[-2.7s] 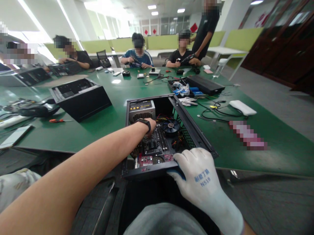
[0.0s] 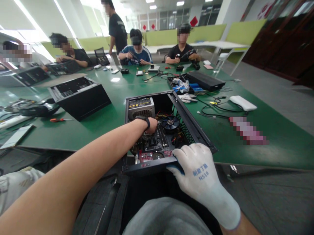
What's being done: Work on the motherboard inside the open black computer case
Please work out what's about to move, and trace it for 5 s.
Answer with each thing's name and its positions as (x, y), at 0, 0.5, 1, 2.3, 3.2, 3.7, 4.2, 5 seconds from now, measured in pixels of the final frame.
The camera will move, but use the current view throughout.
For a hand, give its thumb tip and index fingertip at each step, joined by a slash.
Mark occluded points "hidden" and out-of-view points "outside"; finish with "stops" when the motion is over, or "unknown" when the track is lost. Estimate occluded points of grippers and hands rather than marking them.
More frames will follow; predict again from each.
open black computer case with motherboard: (164, 133) (165, 131) (165, 131) (164, 131) (165, 132) (165, 131) (163, 133) (148, 90)
left hand: (151, 133)/(152, 131) (147, 130)/(151, 129) (147, 134)/(149, 130) (147, 136)/(149, 130) (148, 138)/(150, 130) (151, 138)/(150, 132) (162, 118)/(158, 120) (137, 102)/(131, 112)
right hand: (170, 165)/(175, 157) (170, 164)/(174, 156) (170, 164)/(175, 156) (170, 164)/(175, 156) (169, 164)/(175, 157) (171, 165)/(176, 157) (168, 164)/(176, 158) (151, 97)/(154, 92)

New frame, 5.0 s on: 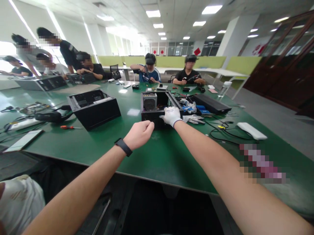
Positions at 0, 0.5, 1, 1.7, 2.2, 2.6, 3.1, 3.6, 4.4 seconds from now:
open black computer case with motherboard: (160, 109) (161, 113) (172, 146) (179, 159) (179, 160) (178, 160) (179, 160) (179, 162) (179, 163)
left hand: (154, 123)/(147, 132) (147, 121)/(145, 126) (161, 141)/(161, 134) (155, 159)/(158, 149) (157, 160)/(158, 149) (155, 158)/(159, 149) (154, 158)/(157, 149) (155, 159)/(158, 150) (156, 160)/(158, 153)
right hand: (162, 116)/(165, 111) (162, 123)/(166, 118) (176, 174)/(183, 168) (184, 204)/(190, 195) stops

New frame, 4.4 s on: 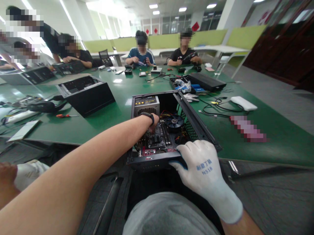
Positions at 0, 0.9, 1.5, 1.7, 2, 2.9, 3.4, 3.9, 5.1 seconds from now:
open black computer case with motherboard: (169, 131) (168, 131) (163, 117) (160, 102) (157, 93) (168, 126) (170, 130) stops
left hand: (150, 135)/(152, 130) (161, 128)/(158, 127) (159, 91)/(156, 100) (147, 83)/(147, 92) (141, 90)/(140, 97) (155, 125)/(156, 123) (158, 138)/(158, 128) (159, 138)/(161, 128) (150, 135)/(154, 127)
right hand: (173, 160)/(179, 153) (172, 160)/(180, 152) (165, 131)/(176, 125) (161, 109)/(169, 104) (160, 98)/(163, 93) (169, 155)/(178, 148) (171, 164)/(179, 157) stops

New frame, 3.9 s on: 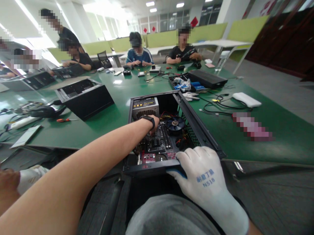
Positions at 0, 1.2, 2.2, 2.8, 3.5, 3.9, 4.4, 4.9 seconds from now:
open black computer case with motherboard: (167, 133) (168, 133) (168, 133) (168, 132) (157, 95) (157, 98) (165, 126) (169, 134)
left hand: (158, 139)/(161, 129) (149, 137)/(153, 128) (149, 138)/(153, 129) (156, 132)/(155, 126) unknown
right hand: (170, 168)/(179, 161) (170, 167)/(179, 160) (170, 168)/(178, 159) (170, 165)/(179, 153) (159, 99)/(165, 93) (159, 107)/(166, 102) (170, 153)/(177, 146) (175, 168)/(180, 161)

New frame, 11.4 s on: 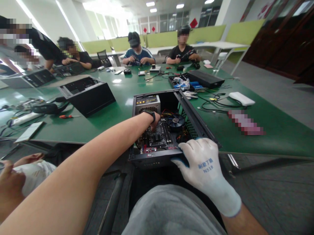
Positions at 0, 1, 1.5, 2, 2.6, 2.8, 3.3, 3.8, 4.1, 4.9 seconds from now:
open black computer case with motherboard: (169, 129) (169, 127) (169, 128) (168, 128) (169, 128) (169, 128) (169, 128) (169, 127) (169, 128) (156, 91)
left hand: (151, 132)/(153, 127) (154, 132)/(157, 125) (154, 132)/(152, 125) (156, 130)/(155, 126) (164, 128)/(161, 122) (159, 131)/(156, 125) (154, 132)/(155, 128) unknown
right hand: (174, 157)/(180, 149) (175, 157)/(180, 149) (174, 157)/(180, 149) (175, 157)/(181, 150) (174, 156)/(180, 149) (174, 157)/(180, 149) (174, 157)/(181, 150) (172, 158)/(180, 149) (170, 157)/(182, 149) (160, 95)/(163, 89)

